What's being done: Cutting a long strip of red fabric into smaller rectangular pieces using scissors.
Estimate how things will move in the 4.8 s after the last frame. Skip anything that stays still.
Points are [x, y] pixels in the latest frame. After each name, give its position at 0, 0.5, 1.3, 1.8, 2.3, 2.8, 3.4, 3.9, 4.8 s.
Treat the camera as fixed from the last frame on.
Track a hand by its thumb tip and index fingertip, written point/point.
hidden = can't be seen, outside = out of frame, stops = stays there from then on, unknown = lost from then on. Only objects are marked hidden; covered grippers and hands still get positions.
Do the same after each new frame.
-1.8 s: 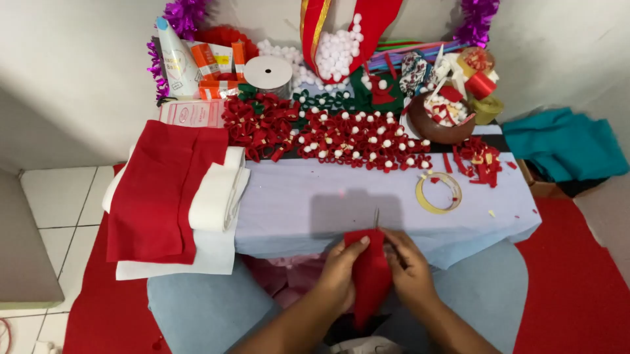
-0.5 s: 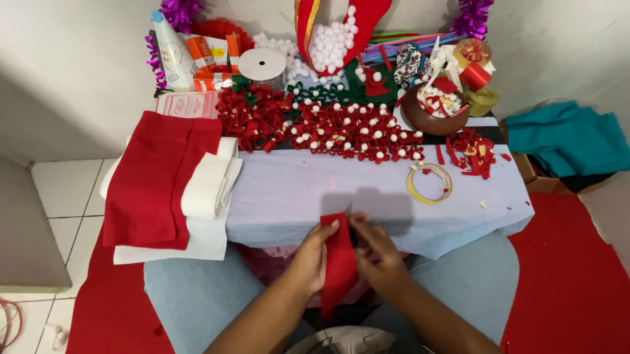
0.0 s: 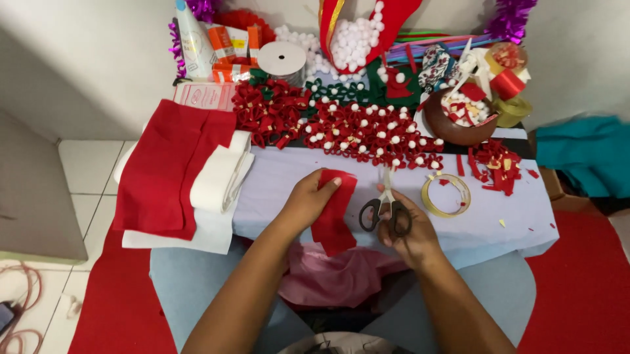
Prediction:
black-handled scissors: [386, 200] [402, 185] [384, 237] [379, 236] [374, 231] [375, 230] [380, 237] [374, 230] [370, 233]
long red felt strip: [333, 212] [333, 215] [331, 227] [331, 227] [331, 228] [329, 227] [329, 227] [332, 231] [333, 232]
left hand: [339, 181]/[342, 180] [345, 188]/[348, 187] [346, 213]/[340, 219] [348, 212]/[341, 219] [350, 213]/[341, 220] [347, 210]/[342, 216] [346, 210]/[341, 216] [350, 217]/[347, 220] [353, 220]/[348, 222]
right hand: [388, 204]/[387, 189] [405, 205]/[398, 174] [370, 250]/[365, 222] stops

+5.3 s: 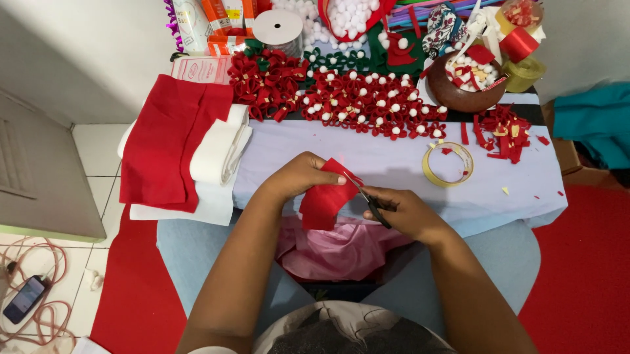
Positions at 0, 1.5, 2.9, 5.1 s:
black-handled scissors: [366, 198] [362, 195] [366, 188] [373, 177]
long red felt strip: [327, 197] [328, 199] [330, 199] [342, 195]
right hand: [363, 213]/[357, 187] [364, 211]/[356, 189] [362, 202]/[360, 182] [350, 195]/[360, 169]

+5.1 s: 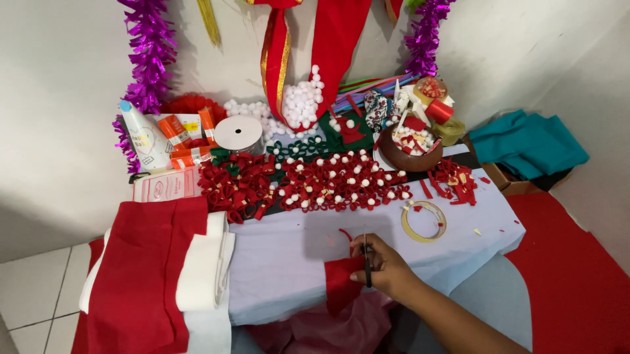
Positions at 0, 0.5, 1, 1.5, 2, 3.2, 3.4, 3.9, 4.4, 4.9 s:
black-handled scissors: [366, 255] [369, 254] [374, 250] [406, 250] [359, 228] [377, 269] [375, 269] [430, 234] [426, 236] [428, 217]
long red felt strip: [343, 281] [345, 281] [346, 280] [356, 281] [307, 268] [341, 266] [331, 265] [347, 249] [340, 248] [359, 247]
right hand: [351, 278]/[352, 250] [350, 278]/[354, 247] [350, 274]/[358, 240] [376, 264]/[395, 235] [362, 232]/[359, 215] [359, 291]/[369, 255] [363, 291]/[372, 257] [409, 246]/[432, 221] [409, 247]/[428, 217] [411, 226]/[432, 197]

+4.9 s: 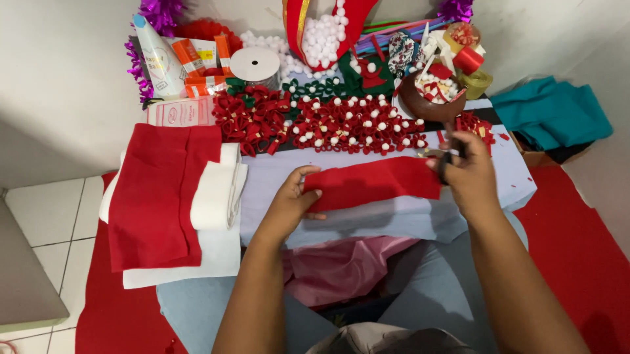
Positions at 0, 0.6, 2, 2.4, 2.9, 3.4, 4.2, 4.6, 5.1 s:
black-handled scissors: [445, 157] [367, 244] [364, 220] [361, 208] [361, 210] [366, 209] [358, 197] [357, 192] [361, 196]
long red felt strip: [371, 182] [368, 186] [366, 183] [365, 182] [364, 181] [361, 182] [363, 180] [363, 179] [389, 178]
left hand: [319, 193]/[317, 173] [324, 196]/[330, 179] [321, 198]/[320, 172] [323, 196]/[320, 172] stops
right hand: [426, 165]/[452, 138] [359, 253]/[357, 236] [356, 213]/[351, 226] [351, 200]/[350, 214] [348, 207]/[349, 215] [361, 192]/[359, 217] [347, 183]/[354, 204] [346, 181]/[350, 198] [350, 192]/[353, 204]

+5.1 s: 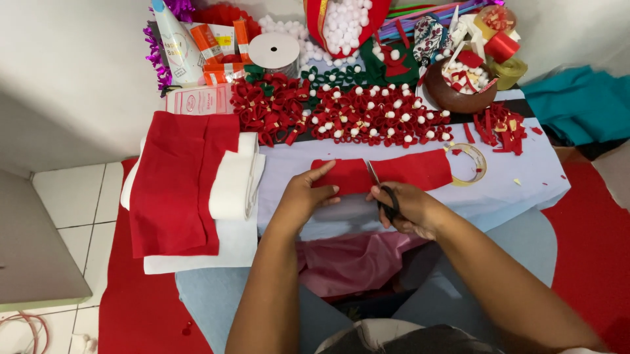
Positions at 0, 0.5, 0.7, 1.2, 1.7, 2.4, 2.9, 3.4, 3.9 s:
black-handled scissors: [381, 190] [387, 240] [383, 240] [391, 225] stops
small red felt rectangle: [344, 176] [344, 178] [346, 180] [355, 211] [360, 216] stops
left hand: [337, 189]/[335, 160] [335, 187]/[334, 165] [333, 193]/[335, 169] [345, 226]/[339, 203] [352, 229]/[348, 204] [353, 229]/[350, 204] stops
right hand: [370, 185]/[372, 198] [379, 260]/[372, 235] [375, 258]/[370, 229] [382, 241]/[383, 221] [383, 237]/[382, 218] stops

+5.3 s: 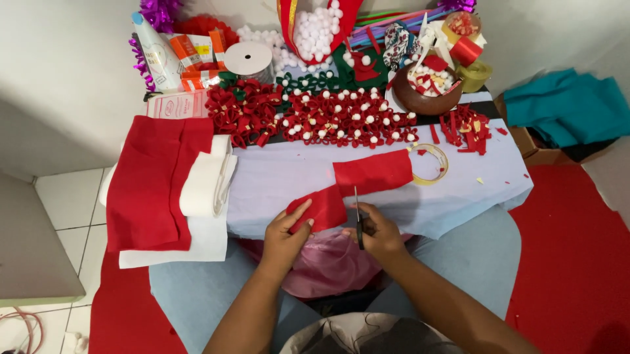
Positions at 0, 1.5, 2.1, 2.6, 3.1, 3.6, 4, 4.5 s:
black-handled scissors: [358, 217] [369, 144] [344, 174] [335, 183] [338, 184] [344, 186] [376, 186] [352, 208]
small red felt rectangle: [318, 209] [311, 149] [290, 164] [298, 170] [303, 171] [308, 171] [306, 171] [303, 162]
left hand: [309, 223]/[307, 201] [282, 159]/[254, 134] [287, 158]/[289, 157] [292, 156]/[290, 160] [300, 154]/[296, 156] [307, 162]/[303, 162] [318, 165]/[308, 154] [318, 171]/[309, 147]
right hand: [342, 232]/[351, 207] [340, 155]/[361, 134] [325, 183]/[334, 171] [317, 193]/[327, 189] [320, 192]/[328, 187] [326, 193]/[334, 186] [355, 197]/[360, 177] [338, 223]/[344, 211]

